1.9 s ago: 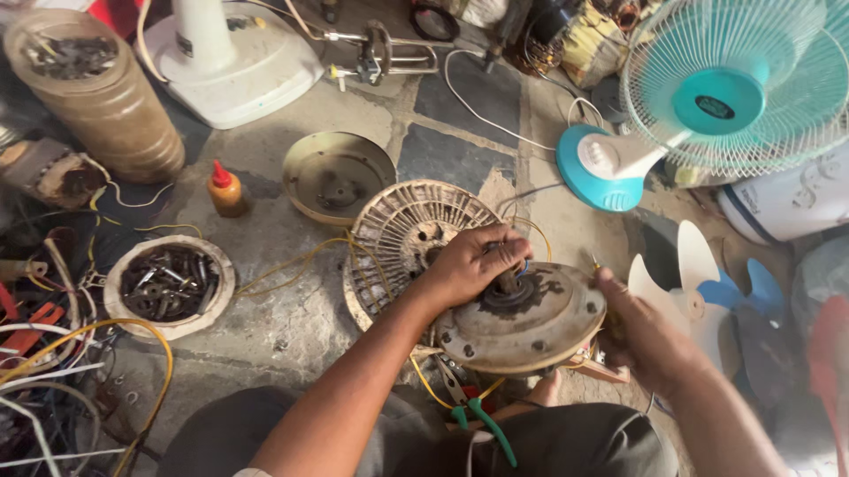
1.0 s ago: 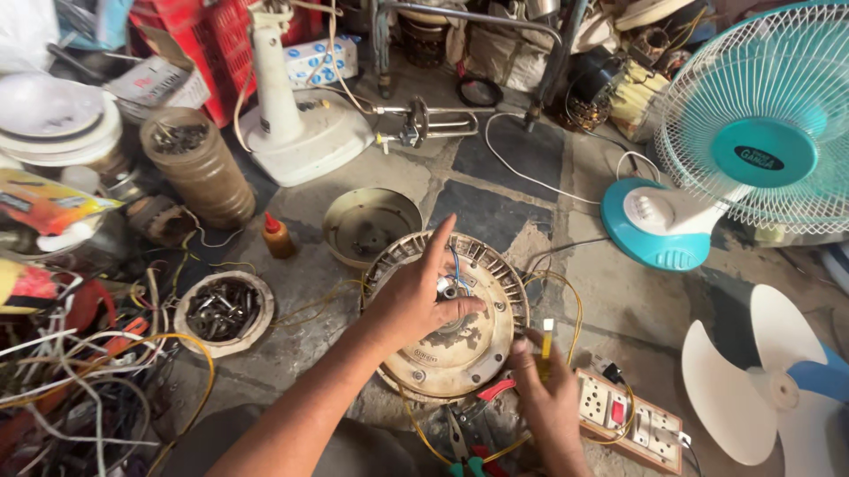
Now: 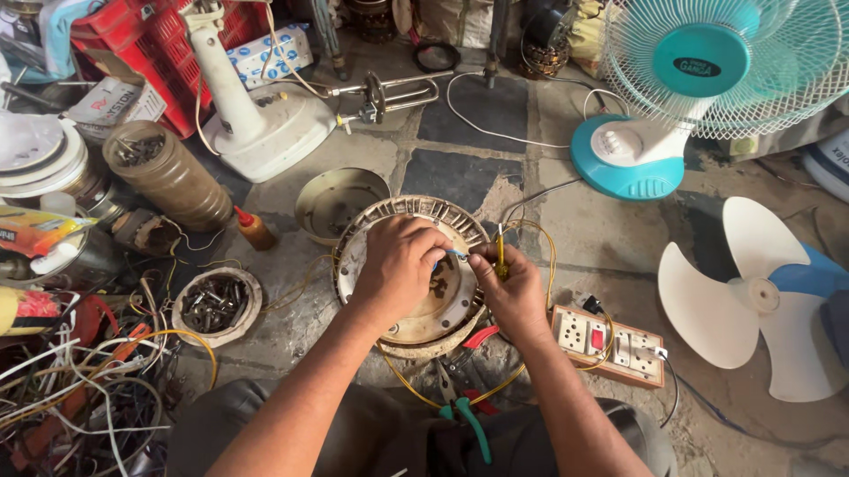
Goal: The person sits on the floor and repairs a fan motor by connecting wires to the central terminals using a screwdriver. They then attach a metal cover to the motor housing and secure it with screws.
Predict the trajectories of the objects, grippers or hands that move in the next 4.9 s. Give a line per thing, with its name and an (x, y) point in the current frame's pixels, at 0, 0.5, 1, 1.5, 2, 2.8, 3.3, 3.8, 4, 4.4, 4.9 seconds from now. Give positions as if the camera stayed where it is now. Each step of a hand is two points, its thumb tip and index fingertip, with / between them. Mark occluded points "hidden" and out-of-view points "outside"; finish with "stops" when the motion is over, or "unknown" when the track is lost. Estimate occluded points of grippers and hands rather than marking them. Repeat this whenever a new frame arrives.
yellow tester screwdriver: (501, 254) (488, 267) (485, 274) (465, 268) (460, 256) (468, 259) (469, 264) (463, 269) (461, 267) (465, 266) (458, 305)
left hand: (444, 255)/(444, 247) (439, 252)/(440, 248) (435, 268)/(434, 230) (418, 281)/(417, 214) (404, 287)/(414, 223) (403, 288)/(401, 226) (406, 294)/(394, 257) (417, 305)/(412, 299) (418, 293)/(413, 296) (406, 290)/(399, 275) (419, 256)/(403, 229)
right hand: (473, 259)/(473, 260) (472, 262)/(474, 267) (461, 274)/(464, 259) (447, 280)/(450, 271) (444, 271)/(447, 266) (435, 268)/(439, 263) (441, 272)/(443, 271) (438, 280)/(438, 279) (438, 278)/(440, 275) (438, 276)/(441, 273) (456, 326)/(455, 299)

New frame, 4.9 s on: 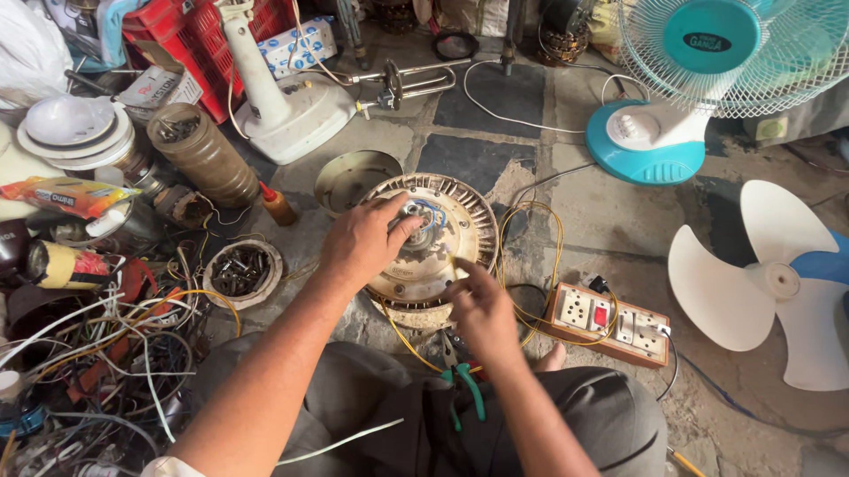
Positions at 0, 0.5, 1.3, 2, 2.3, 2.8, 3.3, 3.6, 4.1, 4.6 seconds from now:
yellow tester screwdriver: (458, 270) (439, 261) (426, 258) (425, 262) (426, 259) (426, 259) (428, 263) (428, 261) (456, 213) (441, 207)
left hand: (418, 220)/(406, 196) (402, 217)/(392, 197) (402, 216)/(393, 196) (399, 218)/(387, 198) (401, 216)/(389, 195) (400, 216)/(388, 196) stops
right hand: (455, 289)/(455, 265) (441, 274)/(442, 260) (433, 265)/(430, 258) (429, 276)/(428, 252) (431, 273)/(431, 255) (432, 271)/(433, 254) (427, 273)/(429, 254) (430, 264)/(433, 257) (455, 228)/(464, 221) (431, 225)/(436, 213)

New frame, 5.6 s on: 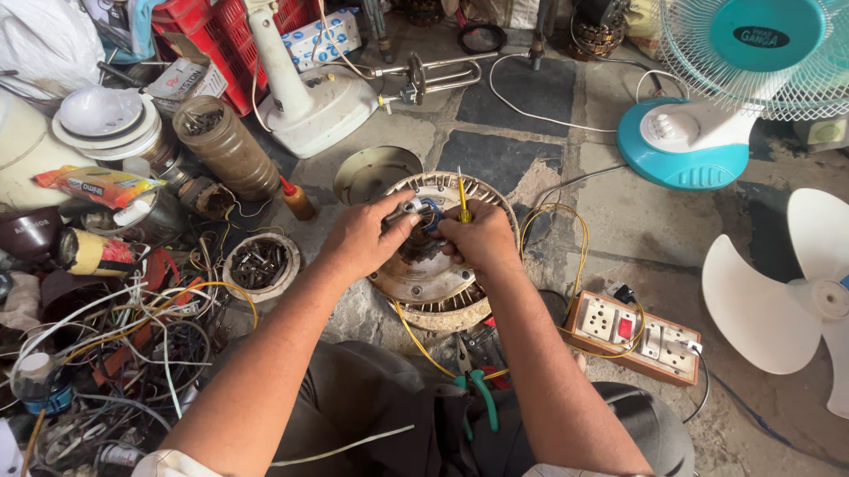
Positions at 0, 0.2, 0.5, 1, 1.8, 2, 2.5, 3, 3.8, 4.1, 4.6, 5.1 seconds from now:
yellow tester screwdriver: (463, 204) (465, 205) (461, 212) (461, 214) (460, 212) (456, 213) (452, 215) (452, 215) (450, 213) (462, 218) (475, 275) (454, 275)
left hand: (415, 219)/(412, 192) (414, 219)/(414, 191) (411, 216)/(422, 189) (411, 216)/(418, 190) (412, 215)/(415, 190) (411, 216)/(413, 188) (410, 214)/(409, 188) (407, 218)/(404, 197) (407, 240)/(440, 211) (409, 242)/(435, 210) (416, 252)/(439, 214) (418, 250)/(437, 213)
right hand: (443, 224)/(445, 218) (442, 226)/(445, 221) (436, 231)/(439, 226) (435, 231)/(440, 227) (433, 231)/(438, 226) (433, 230)/(437, 231) (429, 230)/(433, 238) (432, 228)/(437, 241) (435, 233)/(442, 249) (443, 230)/(443, 233) (474, 288)/(475, 270) (453, 286)/(453, 261)

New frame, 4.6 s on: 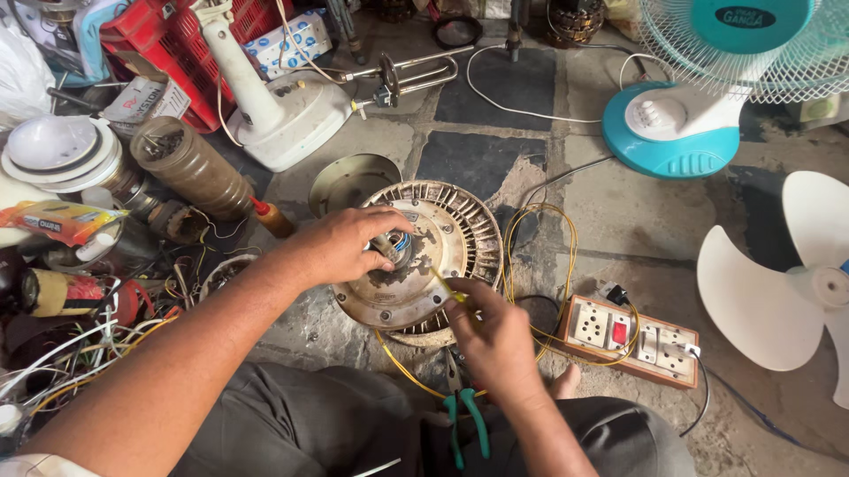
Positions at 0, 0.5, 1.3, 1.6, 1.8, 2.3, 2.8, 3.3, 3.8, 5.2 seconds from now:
yellow tester screwdriver: (452, 291) (429, 295) (417, 278) (422, 286) (422, 278) (422, 283) (422, 283) (409, 271) (401, 269) (568, 308)
left hand: (389, 271)/(410, 230) (390, 269)/(408, 229) (392, 268)/(408, 228) (389, 265)/(406, 230) (389, 265)/(407, 229) (381, 256)/(407, 228) (384, 261)/(403, 231) (388, 264)/(402, 230) (388, 265)/(402, 234) (368, 292)/(316, 239)
right hand: (452, 306)/(452, 285) (428, 307)/(426, 281) (422, 297)/(420, 273) (418, 289)/(420, 271) (422, 278)/(428, 271) (409, 286)/(427, 275) (407, 287)/(424, 275) (409, 288)/(418, 276) (405, 286)/(409, 269) (575, 323)/(563, 319)

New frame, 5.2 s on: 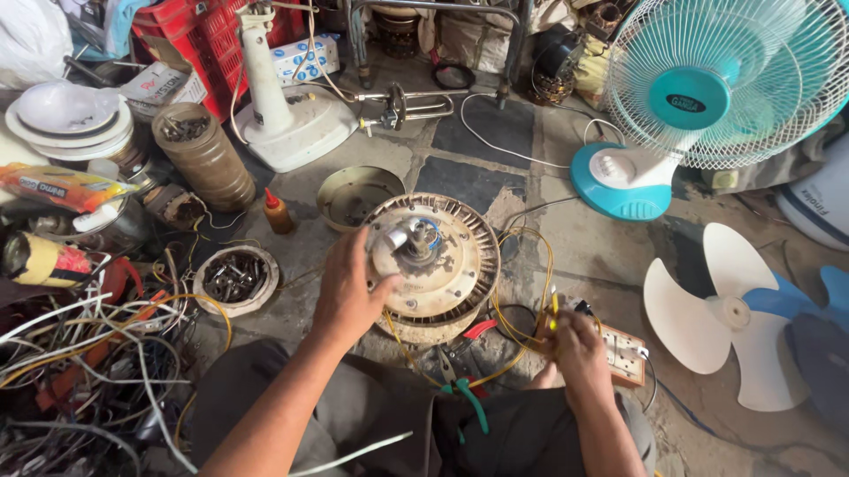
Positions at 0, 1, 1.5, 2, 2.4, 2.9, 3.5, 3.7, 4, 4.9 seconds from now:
yellow tester screwdriver: (553, 313) (409, 402) (441, 395) (449, 362) (406, 399) (592, 336) (687, 339) (678, 329) (609, 295) (566, 306)
yellow twin test wire: (405, 351) (357, 366) (380, 407) (399, 408) (398, 382) (362, 423) (294, 300) (300, 295) (291, 296) (309, 297)
left hand: (398, 279)/(361, 226) (356, 354)/(365, 351) (345, 372)/(337, 378) (380, 372)/(375, 331) (403, 326)/(430, 326) (328, 333)/(339, 290) (302, 302)/(296, 308) (301, 304)/(300, 307) (293, 307)/(288, 298) (307, 306)/(303, 296)
right hand: (559, 325)/(548, 322) (398, 416)/(395, 381) (415, 401)/(399, 391) (428, 362)/(404, 375) (384, 417)/(388, 441) (561, 347)/(562, 339) (671, 344)/(681, 345) (660, 339)/(673, 334) (603, 309)/(612, 302) (578, 318)/(575, 316)

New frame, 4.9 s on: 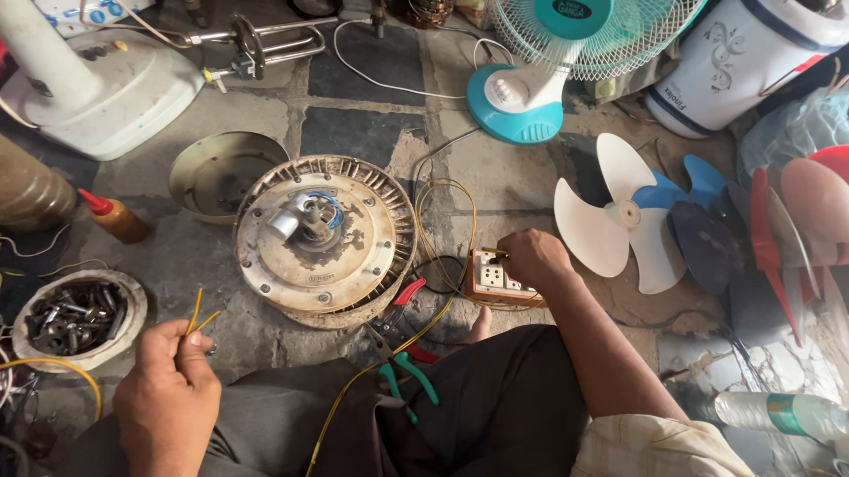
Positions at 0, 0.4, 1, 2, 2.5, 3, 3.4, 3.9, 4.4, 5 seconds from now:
yellow tester screwdriver: (495, 252) (500, 252) (554, 267) (505, 248) (432, 263) (434, 294) (562, 315) hidden hidden (409, 201)
yellow twin test wire: (191, 329) (195, 326) (189, 335) (169, 356) (160, 371) (193, 419) (184, 366) (208, 319) (189, 316) (186, 304)
left hand: (191, 339)/(182, 329) (199, 335)/(187, 324) (195, 343)/(179, 329) (171, 358)/(164, 359) (168, 374)/(150, 371) (184, 401)/(182, 398) (178, 337)/(180, 337) (204, 326)/(199, 317) (192, 315)/(188, 318) (185, 309)/(180, 306)
right hand: (508, 262)/(505, 259) (516, 263)/(514, 261) (561, 288)/(553, 267) (515, 275)/(517, 258) (442, 282)/(441, 266) (441, 319)/(444, 297) (562, 342)/(571, 315) (571, 349)/(574, 340) unknown

